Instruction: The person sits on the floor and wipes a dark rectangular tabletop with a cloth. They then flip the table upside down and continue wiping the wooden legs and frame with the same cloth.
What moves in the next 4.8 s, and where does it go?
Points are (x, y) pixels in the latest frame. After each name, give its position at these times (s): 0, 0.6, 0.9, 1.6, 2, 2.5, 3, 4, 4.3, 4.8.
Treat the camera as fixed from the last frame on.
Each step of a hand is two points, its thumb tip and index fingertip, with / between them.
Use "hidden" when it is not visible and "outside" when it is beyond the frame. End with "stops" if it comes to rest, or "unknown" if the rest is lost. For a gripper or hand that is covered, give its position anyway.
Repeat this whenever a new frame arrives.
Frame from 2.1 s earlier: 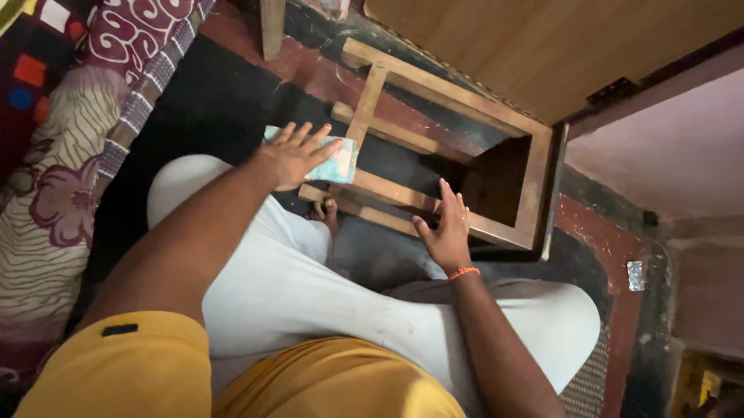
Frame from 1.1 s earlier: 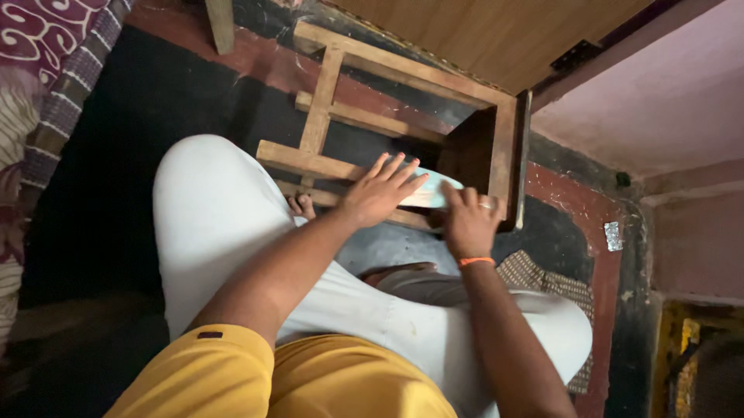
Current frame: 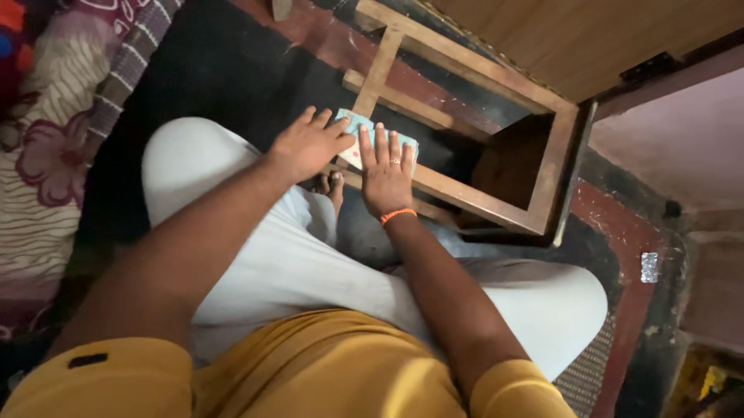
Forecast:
light blue floral cloth: (372, 140) (483, 179) (482, 180) (539, 183) (540, 151) (550, 115) (536, 179) (386, 140) (388, 143) (380, 127)
small wooden table with dark top: (465, 130) (460, 117) (448, 124) (456, 112) (456, 111) (455, 113) (454, 121) (471, 129) stops
left hand: (334, 151)/(349, 138) (372, 175)/(390, 139) (382, 177)/(386, 150) (432, 194)/(422, 171) (430, 194)/(424, 173) (431, 193)/(426, 175) (433, 195)/(438, 167) (362, 134)/(357, 112) (367, 135)/(363, 99) (362, 110)/(347, 64)
right hand: (367, 164)/(365, 125) (480, 207)/(489, 169) (493, 207)/(502, 179) (501, 194)/(544, 178) (508, 172)/(538, 141) (521, 141)/(555, 97) (513, 202)/(538, 174) (416, 171)/(431, 142) (417, 166)/(431, 150) (417, 145)/(421, 122)

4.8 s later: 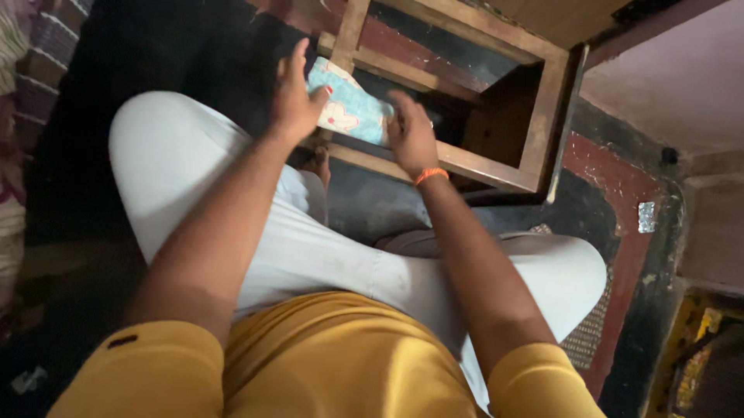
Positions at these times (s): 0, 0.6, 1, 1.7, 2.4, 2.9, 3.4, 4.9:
light blue floral cloth: (351, 104) (357, 108) (322, 118) (370, 166) (467, 141) (508, 127) (575, 145) (500, 159)
small wooden table with dark top: (448, 93) (448, 93) (448, 93) (448, 93) (444, 106) (474, 106) (488, 116) (440, 112)
left hand: (329, 87)/(307, 36) (336, 129)/(367, 87) (282, 121)/(324, 94) (355, 186)/(374, 138) (317, 66)/(296, 81) (417, 77)/(400, 81) (383, 87)/(369, 91) (379, 25)/(372, 44)
right hand: (392, 121)/(394, 95) (366, 141)/(382, 102) (372, 162)/(395, 119) (377, 184)/(383, 150) (456, 169)/(462, 147) (513, 122)/(500, 114) (590, 143)/(564, 120) (496, 168)/(488, 160)

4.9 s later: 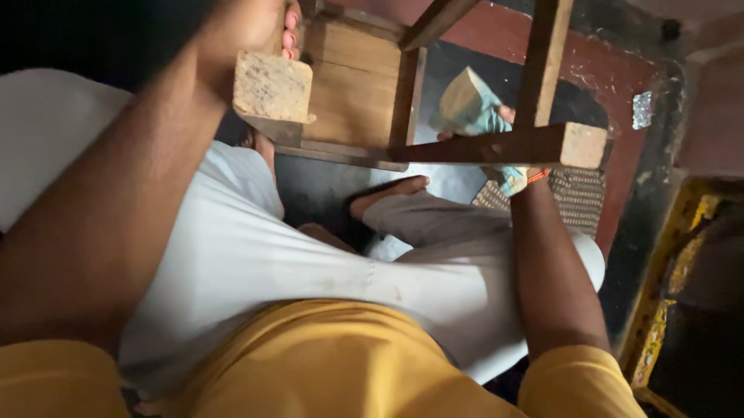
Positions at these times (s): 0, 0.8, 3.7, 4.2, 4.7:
light blue floral cloth: (480, 122) outside (341, 160) outside (322, 108)
left hand: outside/(291, 16) outside unknown
right hand: (477, 134)/(467, 124) (705, 107)/(741, 101) (353, 177)/(350, 153) (346, 38)/(350, 31) (327, 111)/(325, 99)

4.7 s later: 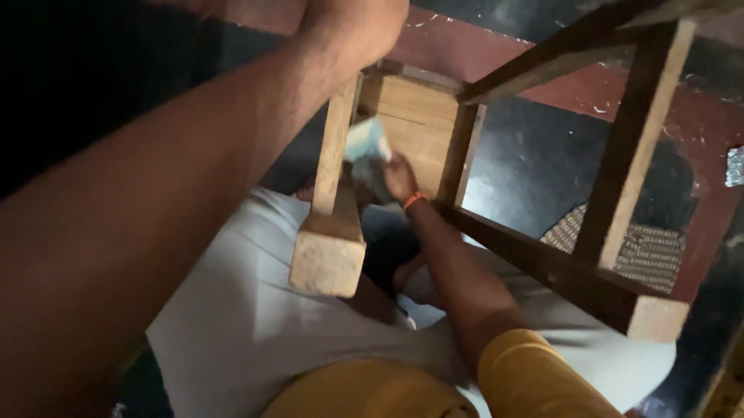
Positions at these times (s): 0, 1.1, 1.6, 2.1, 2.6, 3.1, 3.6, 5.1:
light blue floral cloth: (367, 153) (419, 93) (427, 123) (368, 125) outside (389, 57) (557, 220) outside
small wooden table with dark top: hidden (441, 92) (453, 70) (469, 121) (468, 128) hidden hidden (499, 121)
right hand: (373, 158)/(371, 144) (406, 145)/(411, 119) (420, 141)/(418, 110) (389, 128)/(385, 114) (382, 25)/outside (396, 57)/(404, 25) (575, 247)/(583, 179) (400, 66)/(345, 13)

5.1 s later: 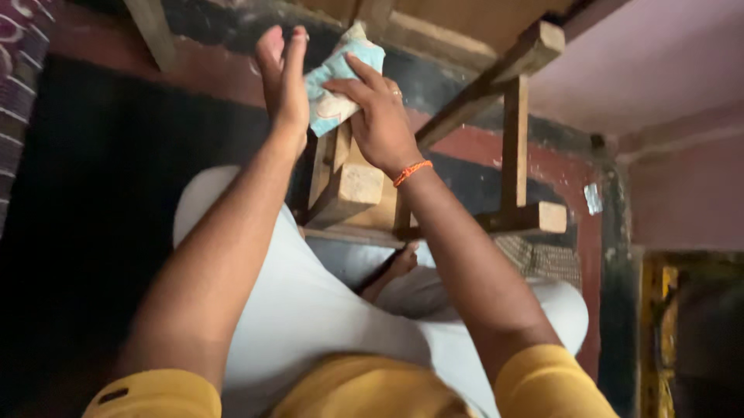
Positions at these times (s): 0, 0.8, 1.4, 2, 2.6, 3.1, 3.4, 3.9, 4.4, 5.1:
light blue floral cloth: (342, 81) (346, 111) (358, 106) (348, 88) (340, 93) (355, 77) (357, 79) (353, 115) (362, 116) (356, 67)
small wooden table with dark top: (424, 145) (424, 145) (424, 145) (424, 145) (424, 145) (426, 150) (431, 151) (424, 146) (430, 149) (425, 161)
left hand: (294, 44)/(283, 35) (339, 102)/(337, 86) (322, 76)/(323, 68) (315, 38)/(320, 38) (330, 68)/(293, 34) (342, 67)/(347, 52) (329, 55)/(364, 72) (334, 81)/(362, 90) (339, 101)/(373, 114) (328, 68)/(357, 77)
right hand: (363, 119)/(328, 89) (383, 106)/(378, 95) (421, 93)/(421, 90) (393, 74)/(404, 73) (384, 80)/(402, 66) (345, 90)/(366, 44) (344, 94)/(378, 47) (342, 128)/(369, 85) (355, 122)/(375, 86) (347, 76)/(369, 54)

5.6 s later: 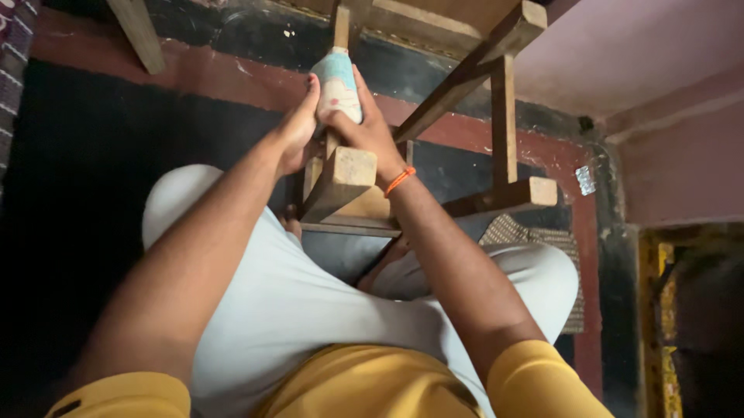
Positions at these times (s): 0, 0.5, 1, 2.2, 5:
light blue floral cloth: (337, 88) (338, 87) (393, 85) (454, 123) (356, 189)
small wooden table with dark top: (413, 128) (412, 131) (410, 144) (401, 149) (394, 148)
left hand: (310, 77)/(348, 96) (324, 85)/(355, 100) (320, 70)/(336, 70) (341, 90)/(340, 88) (343, 68)/(331, 66)
right hand: (328, 115)/(350, 67) (336, 114)/(352, 90) (408, 103)/(399, 88) (418, 160)/(421, 131) (353, 197)/(349, 179)

